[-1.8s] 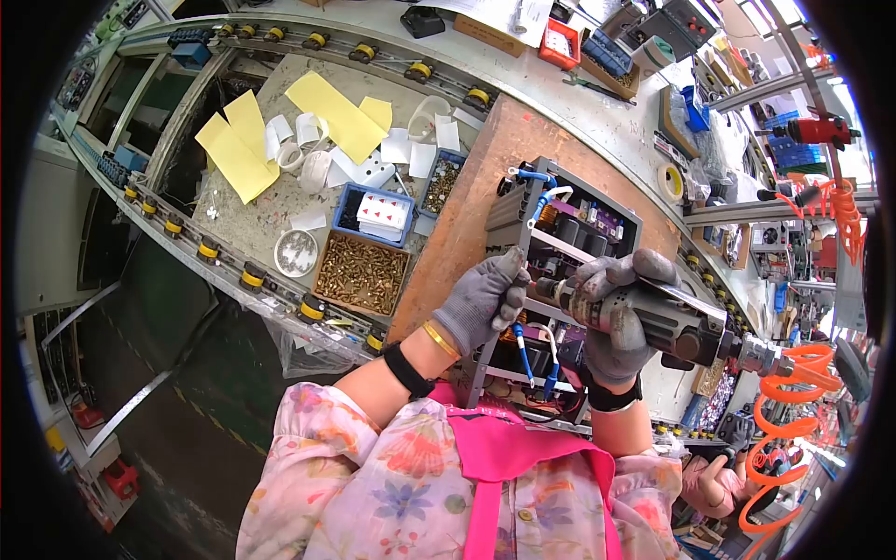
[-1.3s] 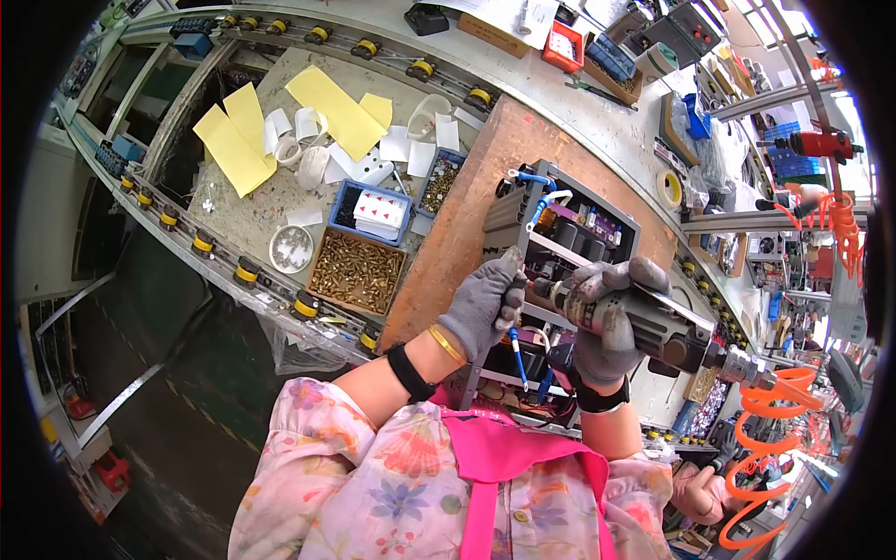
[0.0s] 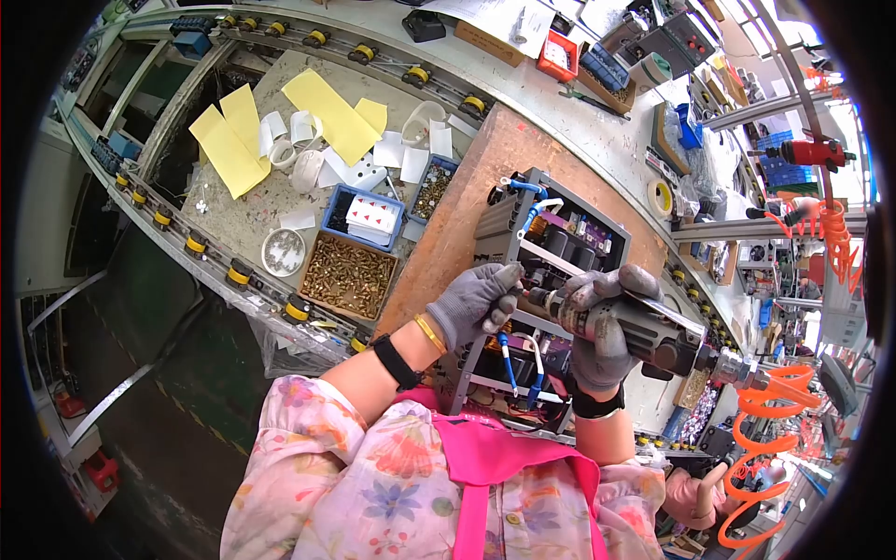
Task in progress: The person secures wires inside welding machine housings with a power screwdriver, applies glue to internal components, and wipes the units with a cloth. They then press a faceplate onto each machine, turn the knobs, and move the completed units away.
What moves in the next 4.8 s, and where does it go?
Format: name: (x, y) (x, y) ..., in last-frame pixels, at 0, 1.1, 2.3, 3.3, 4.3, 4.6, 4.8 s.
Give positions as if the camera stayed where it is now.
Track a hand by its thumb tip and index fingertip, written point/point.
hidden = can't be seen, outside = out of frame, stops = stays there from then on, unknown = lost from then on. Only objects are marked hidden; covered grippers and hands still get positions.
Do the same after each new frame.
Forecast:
pneumatic power screwdriver: (641, 328) (626, 246) (603, 216) (700, 434) (658, 511) (649, 519) (655, 533)
handful of brass screws: hidden hidden hidden hidden (328, 288) (347, 306) hidden
left hand: (514, 262)/(516, 288) (519, 252)/(496, 205) (519, 253)/(494, 228) (362, 285)/(353, 261) (315, 274)/(332, 266) (341, 291)/(352, 284) (483, 421)/(490, 419)
right hand: (604, 335)/(633, 266) (597, 236)/(611, 195) (561, 210)/(572, 175) (696, 439)/(723, 394) (641, 512)/(669, 473) (637, 520)/(667, 482) (645, 537)/(683, 499)

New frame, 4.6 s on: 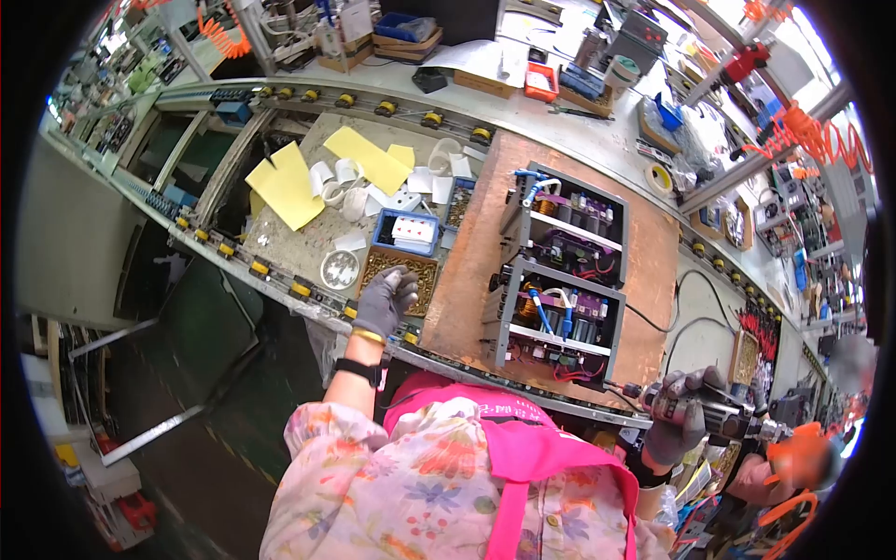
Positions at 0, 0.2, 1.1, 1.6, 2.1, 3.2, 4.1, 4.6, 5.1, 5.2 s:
pneumatic power screwdriver: (707, 412) (714, 408) (715, 406) (715, 397) (738, 393) (712, 341) (667, 313) (652, 310) stops
white wire with blue sleeve: (567, 322) (567, 322) (567, 322) (567, 322) hidden (607, 300) (593, 308) hidden hidden hidden
left hand: (394, 273)/(402, 267) (515, 324)/(523, 328) (584, 343)/(592, 366) (595, 338)/(603, 362) (578, 335)/(589, 317) (610, 306)/(584, 300) (594, 307)/(596, 284) (597, 288)/(591, 284) (575, 284)/(574, 279) (579, 283)/(576, 277)
right hand: (693, 411)/(710, 367) (703, 412)/(727, 361) (697, 406)/(717, 359) (702, 399)/(719, 354) (737, 393)/(755, 356) (688, 320)/(711, 300) (640, 296)/(657, 277) (625, 296)/(641, 282) (626, 300)/(646, 278) (627, 299)/(647, 275)

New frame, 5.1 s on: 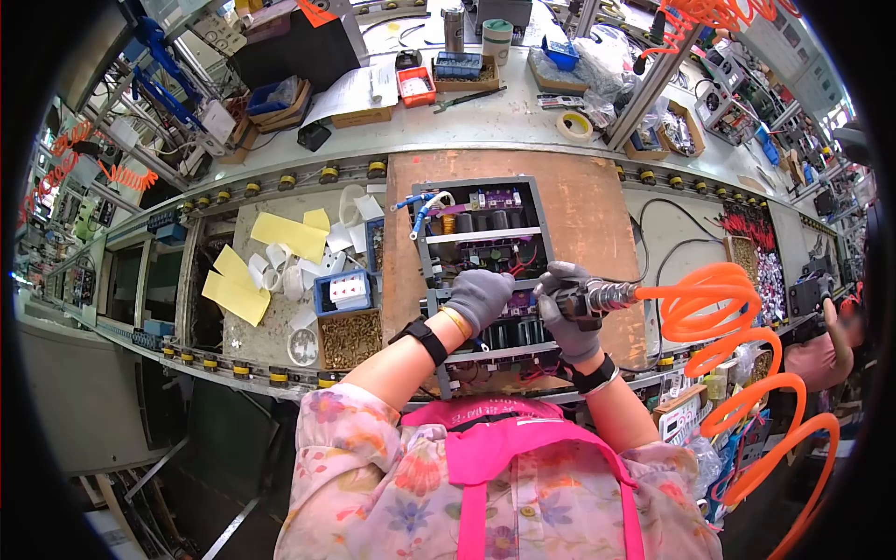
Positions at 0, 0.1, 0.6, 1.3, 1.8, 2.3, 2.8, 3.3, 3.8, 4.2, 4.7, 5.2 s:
pneumatic power screwdriver: (581, 300) (580, 298) (639, 308) (639, 322) (635, 323) (649, 316) (629, 320) (567, 342) (579, 292) (571, 285) (550, 280) (629, 220)
blue wire with ring terminal: hidden hidden hidden hidden hidden (473, 338) (485, 328) (496, 318) (506, 310) hidden hidden hidden
left hand: (496, 291)/(494, 287) (500, 289)/(495, 284) (494, 312)/(502, 305) (507, 309)/(520, 325) (506, 304)/(518, 326) (465, 338)/(478, 313) (505, 296)/(496, 303) (501, 303)/(491, 300) (494, 315)/(497, 305) (493, 292)/(486, 291) (488, 293)/(488, 288) (449, 245)/(456, 242)
right hand: (539, 300)/(554, 267) (538, 300)/(552, 265) (607, 302)/(624, 257) (605, 319)/(621, 272) (603, 319)/(620, 271) (633, 309)/(650, 265) (589, 308)/(616, 273) (530, 324)/(545, 298) (539, 290)/(555, 258) (527, 290)/(540, 263) (512, 286)/(521, 257) (597, 211)/(604, 151)

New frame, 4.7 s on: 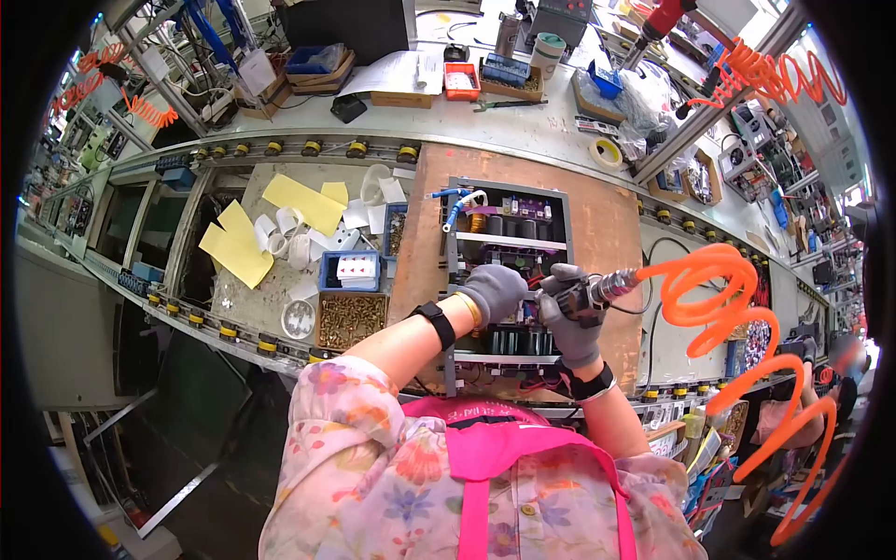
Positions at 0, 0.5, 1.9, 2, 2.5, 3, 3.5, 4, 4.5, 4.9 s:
pneumatic power screwdriver: (581, 297) (686, 256) (662, 196) (663, 191) (632, 191) (613, 194) (598, 177) (594, 175) (590, 173) (585, 170)
white wire with blue sleeve: (452, 214) (452, 214) (497, 181) (515, 184) (527, 213) (532, 209) (533, 207) (533, 205) hidden hidden
left hand: (508, 298)/(508, 294) (494, 245)/(500, 242) (512, 180)/(504, 173) (526, 180)/(509, 179) (535, 216)/(505, 223) (528, 209)/(517, 204) (524, 198)/(520, 184) (521, 194)/(515, 187) (514, 192)/(511, 188) (497, 184)/(484, 176)
right hand: (544, 296)/(558, 270) (662, 243)/(676, 192) (656, 186)/(666, 157) (646, 181)/(660, 152) (606, 184)/(617, 158) (583, 185)/(598, 162) (563, 174)/(578, 154) (560, 176)/(571, 157) (556, 175)/(565, 159) (552, 171)/(563, 151)

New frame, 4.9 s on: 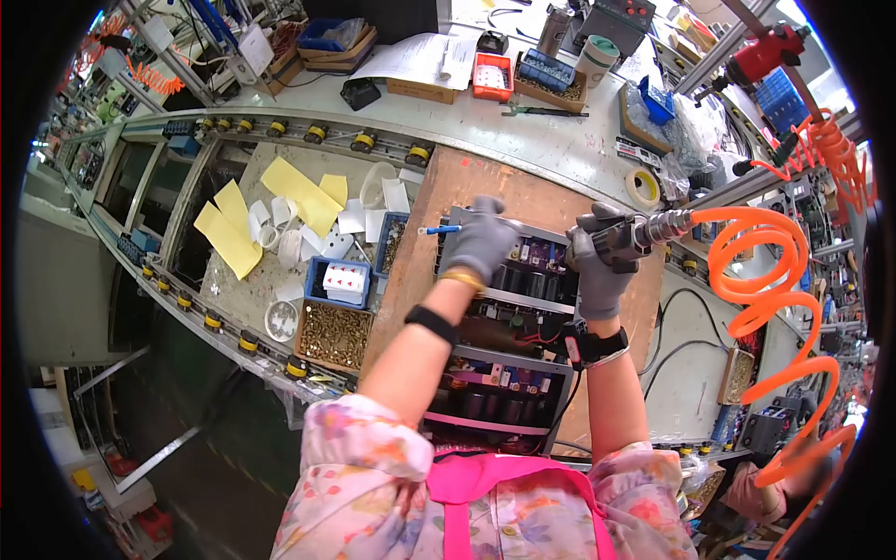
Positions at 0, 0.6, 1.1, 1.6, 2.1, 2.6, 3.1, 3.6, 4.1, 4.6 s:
pneumatic power screwdriver: (619, 239) (638, 263) (640, 305) (647, 374) (787, 443) (817, 416) (754, 285) (665, 271) (631, 252) (625, 237)
blue wire with ring terminal: (442, 228) (442, 228) (442, 228) (442, 228) (442, 228) (442, 228) (496, 241) (544, 253) (534, 254) (531, 247)
left hand: (509, 224)/(496, 209) (476, 265)/(485, 277) (493, 270)/(502, 292) (487, 300)/(503, 341) (426, 268)/(457, 304) (401, 257)/(408, 232) (518, 251)/(527, 236) (539, 262)/(525, 255) (518, 254)/(521, 251) (523, 236)/(531, 226)
right hand: (578, 232)/(597, 208) (603, 246)/(626, 210) (612, 296)/(633, 242) (631, 366)/(664, 305) unknown

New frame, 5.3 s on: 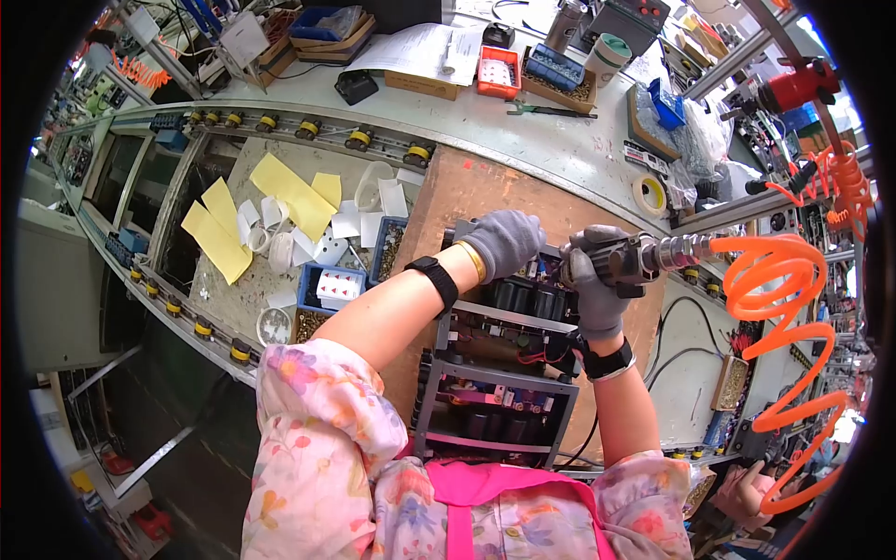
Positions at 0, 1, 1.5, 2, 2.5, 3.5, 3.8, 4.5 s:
pneumatic power screwdriver: (623, 259) (665, 493) (635, 513) hidden hidden hidden hidden hidden
red glue bottle: hidden hidden outside outside (551, 555) (716, 476) (613, 347) (516, 293)
left hand: (524, 245)/(526, 241) (391, 445)/(389, 419) (418, 449)/(419, 417) (422, 447)/(425, 418) (420, 455)/(419, 425) (425, 445)/(426, 420) (430, 444)/(426, 422) (429, 441)/(421, 427)
right hand: (570, 257)/(590, 233) (660, 482)/(675, 470) (631, 495)/(637, 499) (613, 544)/(620, 547) (581, 551)/(587, 552) (735, 483)/(743, 434) (601, 348)/(641, 333) (505, 303)/(532, 286)

